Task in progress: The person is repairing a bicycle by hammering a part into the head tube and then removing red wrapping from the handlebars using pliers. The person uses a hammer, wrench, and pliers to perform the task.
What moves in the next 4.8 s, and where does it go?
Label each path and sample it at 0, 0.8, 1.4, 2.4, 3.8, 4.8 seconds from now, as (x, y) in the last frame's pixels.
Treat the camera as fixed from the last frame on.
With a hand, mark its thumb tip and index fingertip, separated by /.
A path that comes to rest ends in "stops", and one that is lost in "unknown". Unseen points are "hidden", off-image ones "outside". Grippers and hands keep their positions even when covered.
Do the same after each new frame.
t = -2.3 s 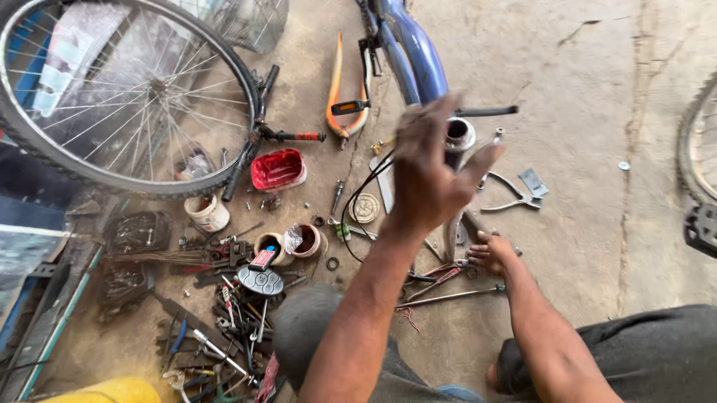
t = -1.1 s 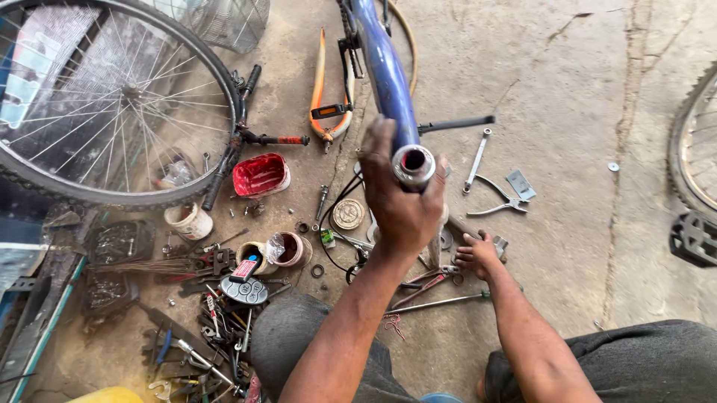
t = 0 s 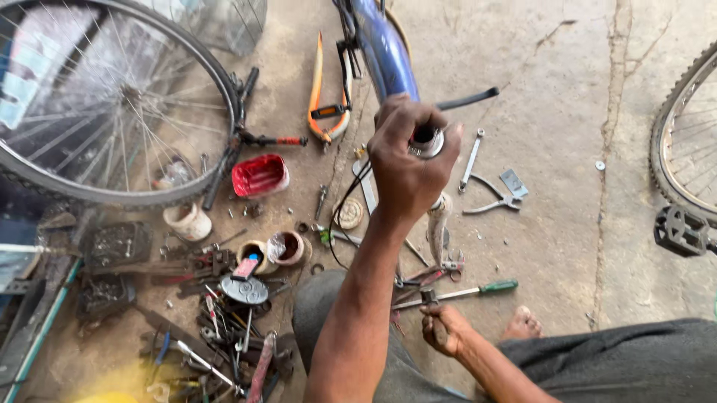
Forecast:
hammer with wooden handle: (434, 316) (432, 264) (466, 268) (478, 275) (478, 275) (466, 264)
blue bicycle frame: (384, 54) (381, 68) (376, 61) (382, 50) (394, 48) (395, 46)
left hand: (455, 125)/(439, 128) (433, 133)/(421, 130) (435, 147)/(427, 112) (445, 156)/(392, 105) (445, 209)/(432, 199) (485, 143)/(439, 103)
right hand: (417, 292)/(423, 302) (423, 255)/(419, 230) (452, 263)/(457, 263) (401, 168)/(402, 113) (399, 126)/(421, 122) (455, 274)/(478, 276)

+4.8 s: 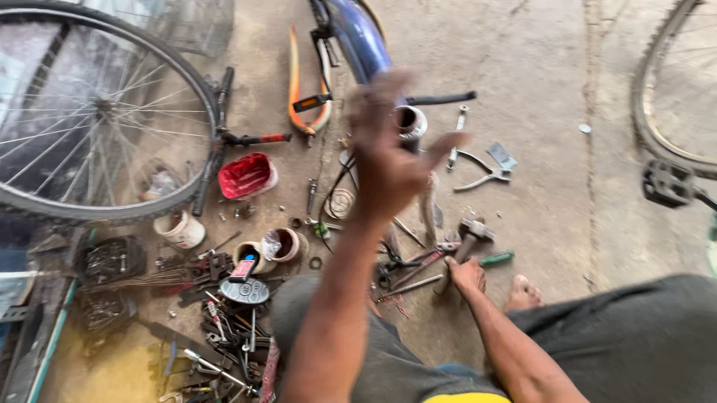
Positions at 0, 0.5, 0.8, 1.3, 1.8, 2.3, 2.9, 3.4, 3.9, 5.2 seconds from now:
hammer with wooden handle: (460, 253) (434, 280) (431, 267) (433, 267) (421, 273) (467, 254) (479, 239) stops
blue bicycle frame: (361, 43) (360, 54) (351, 65) (349, 67) (325, 73) (322, 72) (352, 53) (376, 27) (397, 46) (431, 100)
worn silver bicycle fork: (428, 204) (420, 201) (417, 220) (428, 234) (412, 235) (405, 220) (429, 212) (434, 185) (457, 202) (385, 218)
left hand: (455, 128)/(409, 94) (432, 106)/(413, 112) (431, 103)/(414, 107) (421, 104)/(403, 101) (402, 112)/(380, 103) (385, 109)/(354, 108) (424, 78)/(396, 71) (467, 111)/(441, 61) (455, 189)/(423, 170) (434, 191)/(434, 166)
right hand: (451, 264)/(474, 265) (426, 279)/(430, 285) (437, 275)/(437, 277) (439, 265)/(437, 266) (442, 289)/(435, 283) (457, 268)/(462, 264) (407, 177)/(408, 159) (424, 180)/(419, 158) (416, 141)/(410, 100) (331, 240)/(326, 237)

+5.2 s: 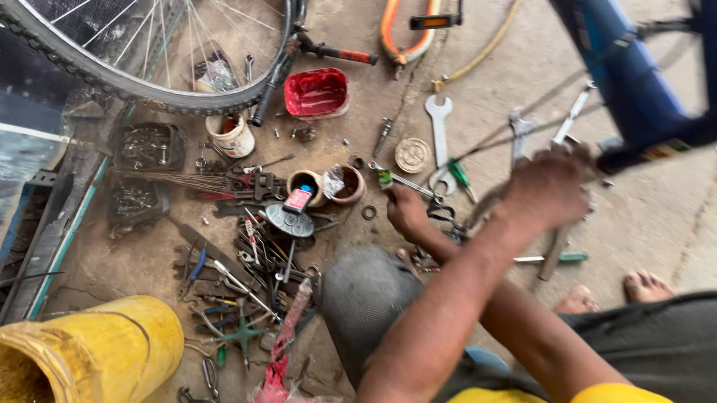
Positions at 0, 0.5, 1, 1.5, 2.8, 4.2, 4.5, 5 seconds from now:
blue bicycle frame: (622, 73) (612, 73) (602, 73) (626, 25) outside outside outside outside
worn silver bicycle fork: (493, 204) (496, 195) (477, 201) (548, 210) (630, 226) stops
left hand: (570, 191)/(577, 158) (593, 211)/(587, 196) (574, 182)/(589, 164) (567, 196)/(552, 173) outside outside outside (699, 122)/outside
right hand: (392, 199)/(386, 194) (361, 163)/(359, 152) (459, 249)/(453, 241) outside outside outside outside outside

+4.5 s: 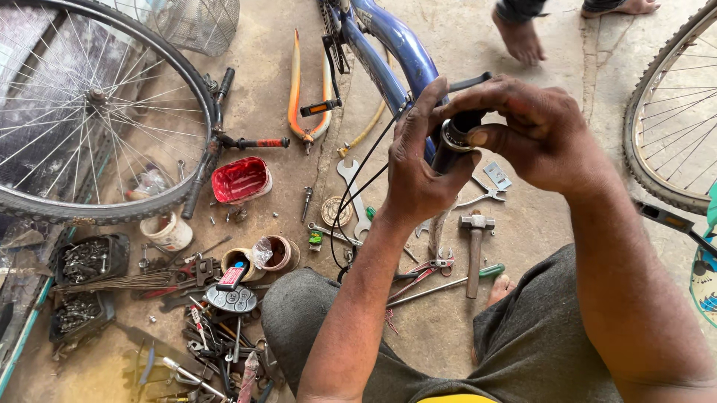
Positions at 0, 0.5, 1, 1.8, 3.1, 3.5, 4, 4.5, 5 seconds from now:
blue bicycle frame: (394, 47) (397, 49) (395, 49) (394, 42) (389, 46) (401, 35) stops
dark threaded headset ring nut: (463, 121) (467, 121) (462, 128) (465, 131) (453, 125) (462, 118) (459, 125) (465, 121) (451, 134)
left hand: (475, 156)/(438, 86) (431, 140)/(444, 95) (431, 137)/(442, 98) (413, 145)/(429, 86) (418, 160)/(413, 84) (426, 157)/(415, 84) (426, 160)/(418, 87) stops
right hand: (466, 136)/(459, 108) (453, 139)/(453, 101) (460, 145)/(459, 92) (458, 144)/(446, 116) (444, 146)/(438, 109) (438, 135)/(443, 106) (443, 149)/(450, 108) (438, 140)/(437, 112) (423, 139)/(432, 112)

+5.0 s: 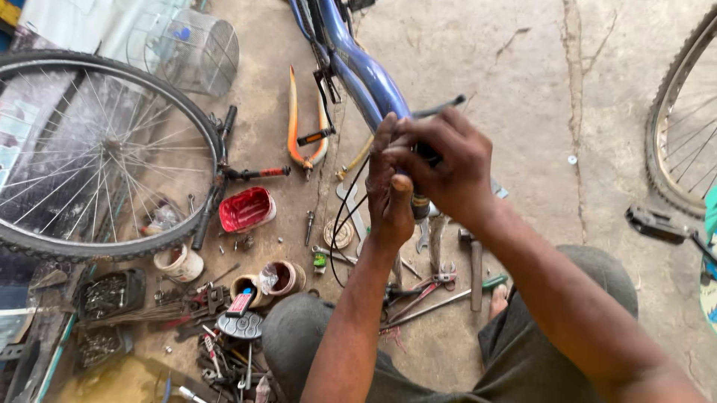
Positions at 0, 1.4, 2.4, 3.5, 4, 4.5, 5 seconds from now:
blue bicycle frame: (361, 74) (370, 84) (369, 84) (376, 56) (368, 83) stops
worn silver bicycle fork: (432, 235) (436, 228) (434, 230) (433, 223) (433, 223) (425, 215) (425, 220)
dark threaded headset ring nut: (423, 152) hidden hidden (429, 108) (416, 144) stops
large flat double open-ended wrench: (423, 235) hidden hidden hidden (466, 197) (523, 148) (528, 132)
left hand: (397, 184)/(388, 116) (445, 212)/(421, 202) (444, 218)/(427, 203) (469, 153)/(438, 136) (390, 180)/(386, 166) (431, 203)/(413, 189) (433, 212)/(419, 201)
right hand: (398, 159)/(404, 134) (395, 164)/(428, 139) (394, 158)/(414, 137) (426, 227)/(434, 214) (452, 190)/(464, 194) (501, 135)/(496, 144) (488, 134)/(503, 134)

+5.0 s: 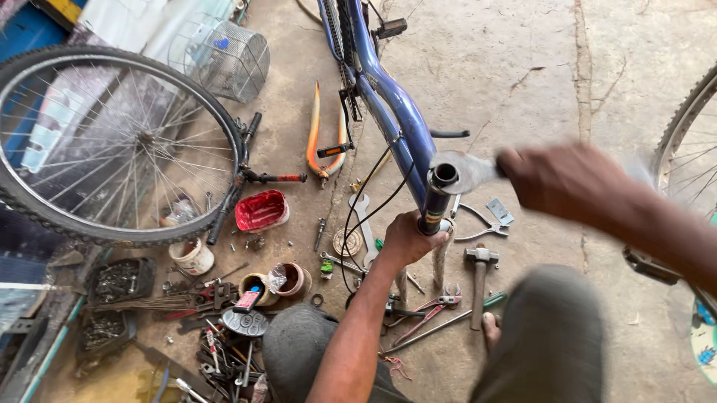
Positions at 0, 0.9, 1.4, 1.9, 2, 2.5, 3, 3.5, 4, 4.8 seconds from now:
blue bicycle frame: (398, 110) (394, 115) (400, 111) (392, 117) (388, 112) (383, 114) (384, 116) stops
worn silver bicycle fork: (439, 244) (441, 229) (442, 224) (437, 233) (437, 233) (436, 232) (435, 234) stops
dark threaded headset ring nut: (446, 176) (441, 180) (442, 177) (442, 177) (438, 182) (431, 194) (435, 190) (430, 188) (428, 191) (428, 195)
large flat double open-ended wrench: (543, 171) (535, 196) (458, 229) (512, 150) (494, 137) (513, 171) (511, 189) (450, 118) (509, 149) (483, 132)
left hand: (448, 238)/(434, 226) (446, 237)/(434, 230) (449, 230)/(438, 225) (440, 249)/(426, 228) (441, 250)/(427, 235) (437, 242)/(425, 236) stops
right hand: (507, 171)/(521, 171) (565, 208)/(549, 185) (438, 250)/(429, 248) (479, 155)/(473, 148) (462, 148)/(461, 143) (498, 177)/(502, 182) (520, 190)/(535, 192) (438, 142)/(429, 133) (475, 155)/(479, 148) (455, 147)/(455, 137)

